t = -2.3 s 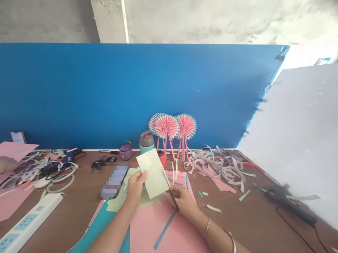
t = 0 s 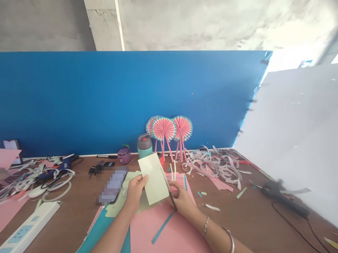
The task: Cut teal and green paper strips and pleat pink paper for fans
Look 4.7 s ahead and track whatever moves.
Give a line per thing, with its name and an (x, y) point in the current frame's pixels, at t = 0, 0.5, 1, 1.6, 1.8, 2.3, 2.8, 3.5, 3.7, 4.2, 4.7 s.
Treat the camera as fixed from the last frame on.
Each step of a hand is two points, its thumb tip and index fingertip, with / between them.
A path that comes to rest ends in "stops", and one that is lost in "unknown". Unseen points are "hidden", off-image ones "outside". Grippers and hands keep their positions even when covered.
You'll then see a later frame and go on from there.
light green paper sheet: (154, 179) (156, 181) (156, 182) (157, 183) (158, 184) (158, 184) (158, 185) (158, 184) (159, 186) stops
left hand: (150, 176)/(152, 179) (152, 178)/(153, 183) (152, 179)/(154, 182) (153, 179)/(156, 180) (154, 180)/(157, 181) (154, 180)/(157, 182) (155, 181)/(157, 182) (157, 181)/(158, 182) (157, 182)/(159, 183) stops
right hand: (166, 199)/(165, 186) (165, 196)/(166, 186) (166, 197)/(165, 186) (165, 194)/(166, 186) (165, 195)/(166, 185) (166, 196)/(166, 184) (167, 196)/(168, 182) (166, 195)/(167, 183) (166, 195)/(167, 184) stops

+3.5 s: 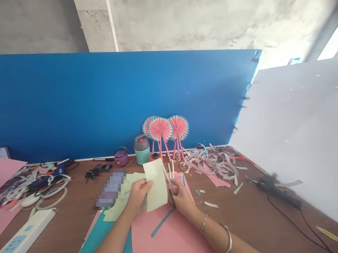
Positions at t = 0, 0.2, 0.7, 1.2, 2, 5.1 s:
light green paper sheet: (156, 185) (157, 186) (158, 186) (159, 188) (160, 189) (142, 173)
black-handled scissors: (170, 192) (170, 192) (170, 191) (171, 191) (171, 189) (167, 198)
left hand: (155, 182)/(157, 183) (155, 183)/(157, 184) (156, 182)/(157, 185) (156, 184)/(157, 186) (158, 185)/(157, 190) (139, 174)/(140, 172)
right hand: (165, 195)/(165, 183) (165, 195)/(165, 184) (165, 194)/(165, 182) (166, 192)/(166, 182) (165, 190)/(166, 181) (163, 203)/(164, 181)

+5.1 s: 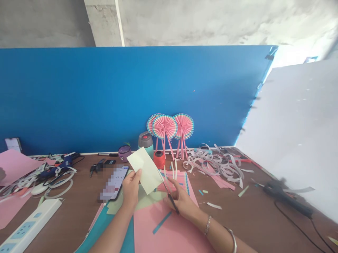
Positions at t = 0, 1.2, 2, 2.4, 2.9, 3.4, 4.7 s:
light green paper sheet: (145, 170) (145, 170) (144, 170) (144, 170) (146, 171) (149, 173) (152, 175)
left hand: (142, 171)/(144, 169) (142, 170)/(144, 169) (142, 170)/(143, 170) (141, 170)/(143, 169) (144, 171)/(146, 172) (146, 172)/(148, 172) (149, 174)/(151, 175)

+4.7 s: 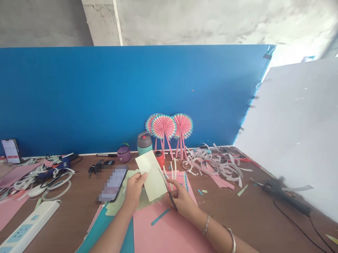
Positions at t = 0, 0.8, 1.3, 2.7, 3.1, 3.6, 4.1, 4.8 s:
light green paper sheet: (152, 176) (154, 177) (154, 178) (156, 181) (156, 182) (157, 182) stops
left hand: (148, 174)/(150, 175) (150, 175)/(153, 174) (151, 175)/(153, 174) (154, 178)/(156, 179) (154, 178)/(156, 179) (156, 180)/(157, 183) (156, 179)/(157, 180) (157, 181)/(158, 184)

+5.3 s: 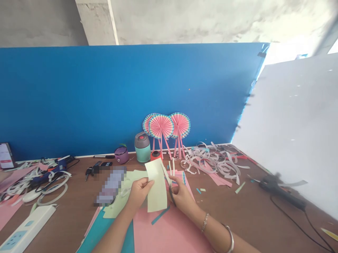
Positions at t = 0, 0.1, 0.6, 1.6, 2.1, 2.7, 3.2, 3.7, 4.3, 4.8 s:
light green paper sheet: (157, 186) (157, 186) (157, 186) (159, 188) (160, 191) (151, 190) (154, 195) (138, 179) (137, 174) (136, 181)
black-handled scissors: (171, 190) (171, 190) (171, 189) (172, 188) (172, 188) (170, 191) (163, 200) (184, 169) (190, 170) (198, 176)
teal paper strip: (163, 214) (163, 214) (163, 214) (163, 214) (163, 214) (163, 214) (163, 214) (163, 214) (163, 214) (171, 205)
light green paper strip: (167, 175) (167, 175) (167, 175) (169, 174) (170, 167) (171, 170) (171, 172) (174, 189) (174, 189) (165, 177)
left hand: (156, 181)/(155, 186) (156, 182)/(155, 187) (156, 183)/(155, 188) (158, 184)/(155, 193) (159, 185)/(158, 190) (152, 182)/(156, 178) (156, 186)/(159, 187) (137, 173)/(135, 167) (147, 184)/(150, 180) (167, 216)/(163, 200)
right hand: (166, 192)/(167, 179) (166, 192)/(167, 179) (165, 192)/(168, 178) (166, 191)/(167, 177) (166, 190)/(167, 177) (164, 194)/(169, 177) (161, 209)/(163, 194) (184, 171)/(183, 166) (191, 174)/(187, 170) (175, 187)/(170, 178)

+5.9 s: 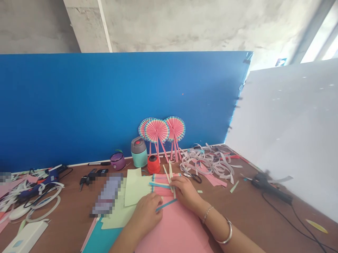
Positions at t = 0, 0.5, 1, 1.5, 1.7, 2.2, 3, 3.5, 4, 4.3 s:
light green paper strip: (167, 174) (165, 177) (166, 178) (165, 176) (165, 177) (167, 186) stops
light green paper strip: (162, 184) (162, 186) (162, 186) (162, 186) (162, 186) (162, 188) (161, 190) (166, 196) stops
light green paper strip: (171, 171) (168, 175) (167, 176) hidden hidden hidden hidden (167, 180) stops
light green paper strip: (171, 171) (170, 172) (170, 172) (170, 172) (169, 169) (172, 178) (167, 173) (164, 170) (165, 174) (166, 175)
left hand: (157, 211)/(161, 209) (158, 210)/(162, 208) (153, 206)/(161, 205) (156, 205)/(163, 203) (160, 207)/(161, 206) (158, 206)/(160, 207) (157, 204)/(160, 208) (155, 199)/(158, 207) (157, 200)/(159, 206) (158, 207)/(161, 209)
right hand: (178, 187)/(169, 188) (172, 190)/(171, 185) (180, 185)/(171, 187) (171, 187)/(171, 183) (171, 187)/(170, 185) (177, 186)/(172, 185) (169, 191)/(163, 183) (177, 185)/(170, 182) (175, 184)/(172, 185) (178, 183)/(171, 185)

